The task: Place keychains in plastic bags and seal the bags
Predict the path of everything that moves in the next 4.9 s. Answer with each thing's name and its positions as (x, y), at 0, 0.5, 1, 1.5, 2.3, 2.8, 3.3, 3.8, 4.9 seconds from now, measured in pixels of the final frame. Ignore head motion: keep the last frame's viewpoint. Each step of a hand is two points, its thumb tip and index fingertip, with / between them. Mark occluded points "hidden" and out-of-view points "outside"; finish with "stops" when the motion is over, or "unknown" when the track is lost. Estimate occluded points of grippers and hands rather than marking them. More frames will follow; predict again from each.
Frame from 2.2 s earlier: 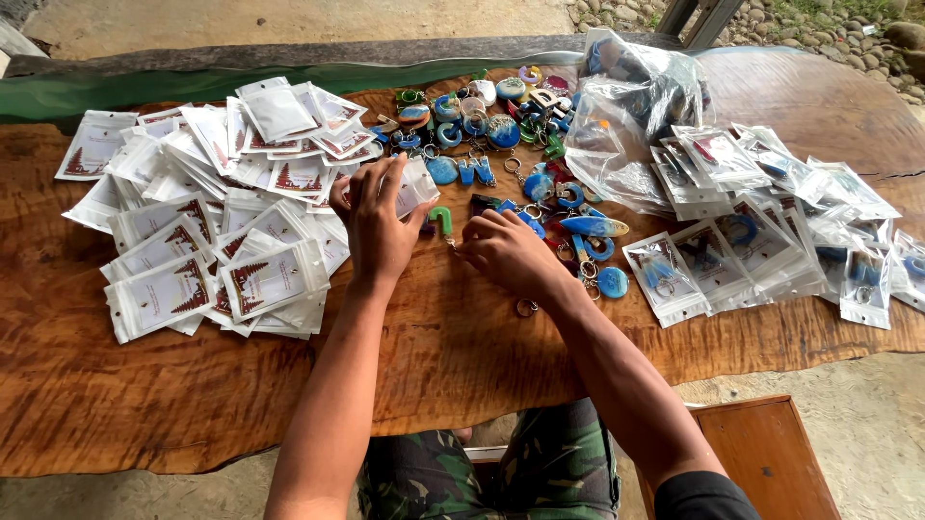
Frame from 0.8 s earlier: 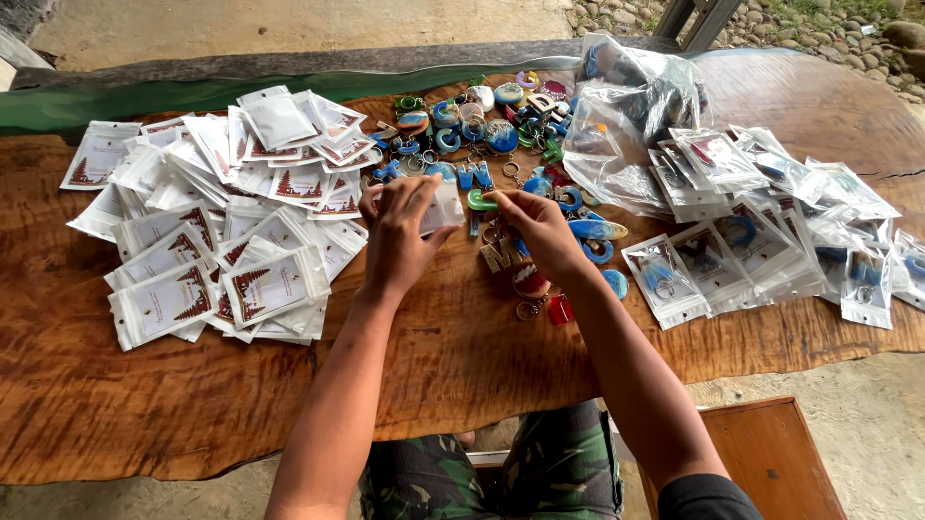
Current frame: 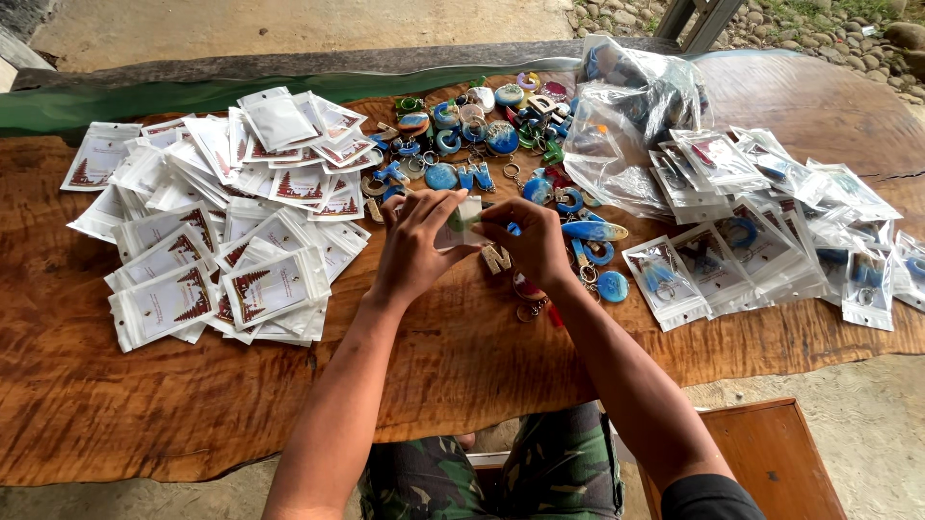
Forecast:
green letter keychain: (460, 221) (451, 229) (444, 225) (454, 237) (456, 243) (466, 245) (476, 246) (477, 257) (482, 259)
small zip bag with printed card: (455, 222) (454, 221) (449, 215) (461, 228) (463, 230) (467, 229) (479, 226) (477, 240) (475, 246)
left hand: (478, 250)/(467, 191) (480, 243)/(457, 190) (477, 236)/(445, 182) (479, 254)/(468, 193) (485, 258)/(472, 193) (490, 251)/(474, 194) (478, 231)/(466, 194) (474, 221)/(475, 224) (449, 210)/(451, 241)
right hand: (476, 228)/(479, 215) (484, 219)/(467, 205) (484, 240)/(472, 206) (478, 230)/(477, 218) (484, 219)/(466, 240) (468, 245)/(460, 237) (496, 211)/(515, 183) (482, 219)/(485, 210) (484, 208)/(483, 226)

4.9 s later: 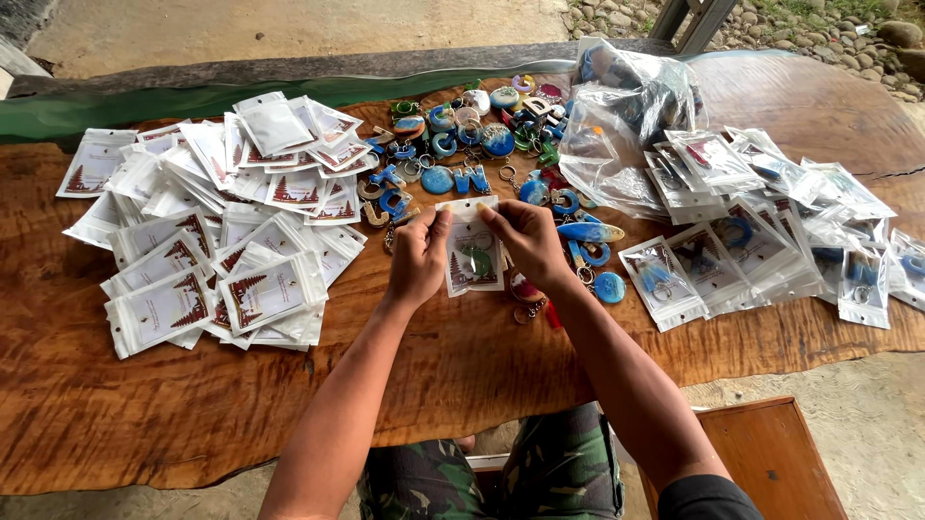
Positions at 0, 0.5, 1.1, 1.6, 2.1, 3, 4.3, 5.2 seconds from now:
green letter keychain: (478, 260) (477, 259) (488, 241) (470, 225) (471, 224) (645, 204) (681, 241) (681, 241)
small zip bag with printed card: (471, 247) (471, 246) (483, 224) (467, 214) (470, 220) (652, 210) (690, 251) (690, 251)
left hand: (445, 211)/(447, 242) (441, 212)/(445, 242) (479, 235)/(468, 206) (479, 237)/(469, 219) (473, 231)/(465, 209) (442, 217)/(418, 177) (440, 209)/(441, 202) (443, 215)/(441, 207)
right hand: (480, 209)/(480, 227) (487, 208)/(478, 227) (513, 191)/(497, 211) (486, 201)/(478, 203) (490, 214)/(495, 185) (660, 223)/(678, 198) (521, 221)/(521, 191) (490, 111)/(537, 88)

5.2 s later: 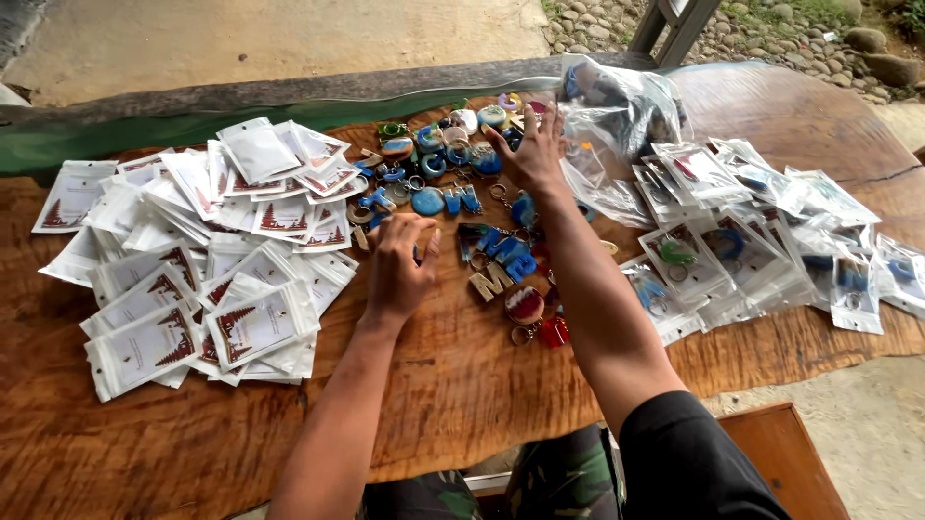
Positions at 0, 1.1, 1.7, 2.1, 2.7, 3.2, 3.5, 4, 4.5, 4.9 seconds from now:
small zip bag with printed card: (262, 322) (262, 322) (262, 322) (262, 322) (262, 322) (262, 322) (262, 322) (266, 320) (279, 287) (455, 300)
round red and white keychain: (523, 305) (523, 305) (523, 305) (523, 305) (499, 345) stops
blue surfboard-shaped keychain: (597, 249) (597, 249) (564, 259) (542, 265) (525, 250) (512, 252) (527, 249) (527, 249) (527, 249) hidden
round blue keychain: (426, 201) (467, 250) (470, 248) (464, 248) stops
left hand: (437, 235)/(435, 227) (430, 218)/(401, 198) (474, 250)/(440, 215) (465, 243)/(431, 212) (475, 255)/(449, 222) (477, 260)/(448, 221) (462, 250)/(443, 222) (468, 248)/(446, 220) (464, 237)/(447, 215) (412, 214)/(435, 221)
right hand: (481, 129)/(525, 105) (494, 239)/(495, 196) (493, 262)/(518, 213) (522, 289)/(523, 227) (503, 356)/(502, 270) (488, 337)/(487, 256) (373, 294)/(358, 246) (304, 345)/(271, 289) (308, 311)/(307, 246) (481, 307)/(459, 267)

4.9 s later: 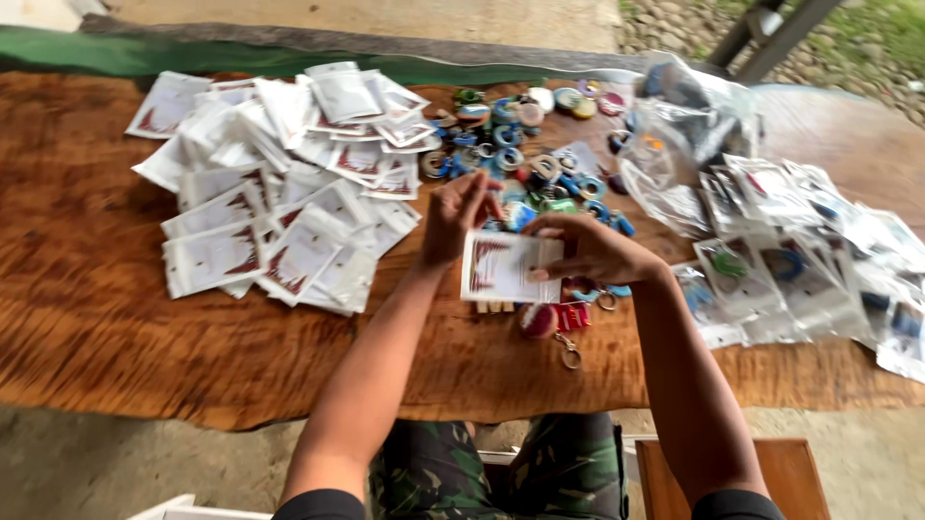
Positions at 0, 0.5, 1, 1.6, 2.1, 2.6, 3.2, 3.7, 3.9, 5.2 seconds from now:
small zip bag with printed card: (510, 267) (551, 258) (536, 208) (539, 205) (526, 230) (533, 206) (535, 225) (530, 231) (530, 230) (509, 209)
left hand: (483, 179)/(502, 190) (534, 249)/(531, 243) (517, 213)/(518, 213) (531, 223)/(531, 213) (512, 234)/(528, 223) (501, 201)/(500, 183) (557, 259)/(556, 187) (546, 263)/(542, 201) (546, 256)/(541, 200) (514, 234)/(513, 177)
right hand: (535, 279)/(519, 238) (565, 231)/(564, 189) (555, 217)/(552, 214) (557, 220)/(553, 223) (572, 210)/(567, 194) (566, 210)/(564, 207) (550, 230)/(552, 229) (543, 238)/(546, 232) (540, 238)/(541, 227) (561, 214)/(545, 202)

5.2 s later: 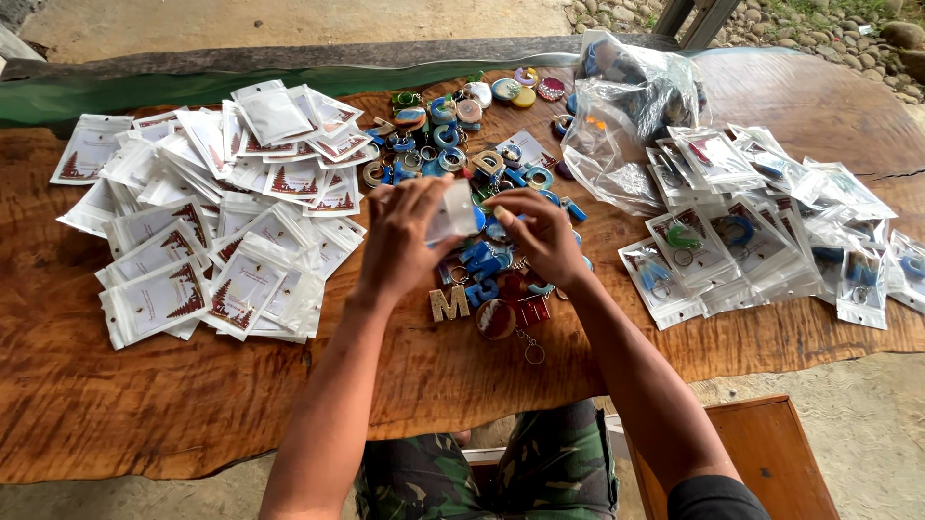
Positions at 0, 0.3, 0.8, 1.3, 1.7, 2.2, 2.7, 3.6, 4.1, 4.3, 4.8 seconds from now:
small zip bag with printed card: (449, 212) (428, 202) (428, 201) (430, 202) (432, 200) (432, 201) (439, 206) (449, 210) (450, 211) stops
gold letter M keychain: (448, 303) (448, 303) (448, 303) (448, 303) (448, 303) (448, 303) (449, 281) (509, 190) (505, 224) (488, 248) (506, 184)
left hand: (460, 236)/(448, 180) (443, 227)/(428, 172) (446, 223)/(428, 170) (447, 225)/(429, 171) (448, 224)/(429, 170) (449, 225)/(430, 171) (453, 231)/(440, 175) (467, 236)/(449, 178) (465, 238)/(449, 180) (464, 238)/(449, 180) (473, 241)/(455, 182)
right hand: (497, 212)/(481, 202) (486, 233)/(480, 229) (467, 272)/(470, 264) (466, 284)/(462, 275) (472, 301)/(465, 279) (473, 302)/(453, 276) (460, 281)/(450, 279) (522, 196)/(525, 190) (515, 200)/(505, 192) (495, 218)/(485, 214) (523, 197)/(522, 174)

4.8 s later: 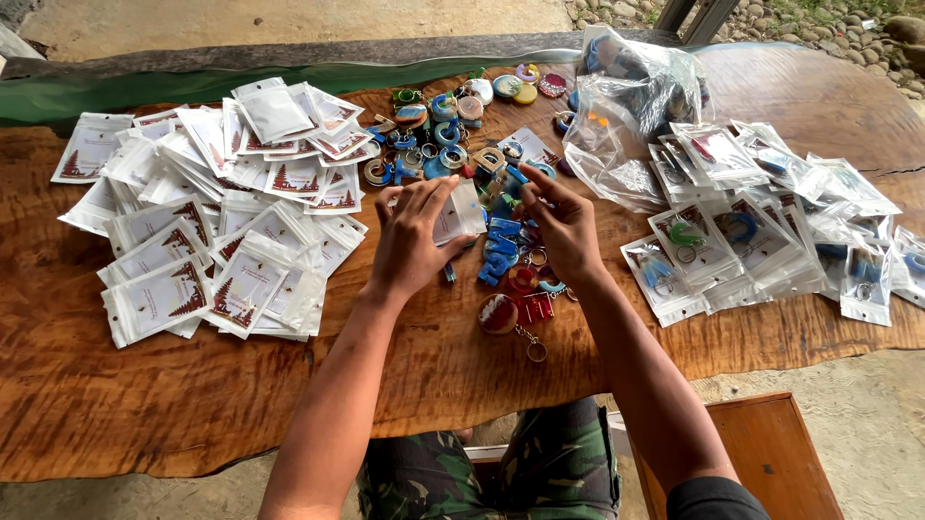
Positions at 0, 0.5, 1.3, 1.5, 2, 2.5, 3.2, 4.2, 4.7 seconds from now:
small zip bag with printed card: (457, 212) (455, 213) (458, 216) (458, 217) (461, 221) (463, 217) (475, 230) (480, 237) (471, 222)
gold letter M keychain: (507, 182) (487, 194) (471, 209) (471, 210) (470, 216) (462, 221) (467, 239) hidden hidden
left hand: (475, 239)/(456, 180) (481, 236)/(450, 177) (484, 241)/(456, 181) (480, 238)/(454, 179) (479, 249)/(463, 186) (484, 242)/(459, 181) (495, 255)/(483, 199) (498, 263)/(492, 206) (484, 249)/(470, 185)
right hand: (525, 195)/(524, 172) (498, 201)/(504, 190) (491, 217)/(495, 205) (491, 219)/(492, 204) (488, 223)/(490, 210) (494, 214)/(482, 211) (495, 214)/(475, 237) (493, 228)/(466, 246) (507, 218)/(488, 229)

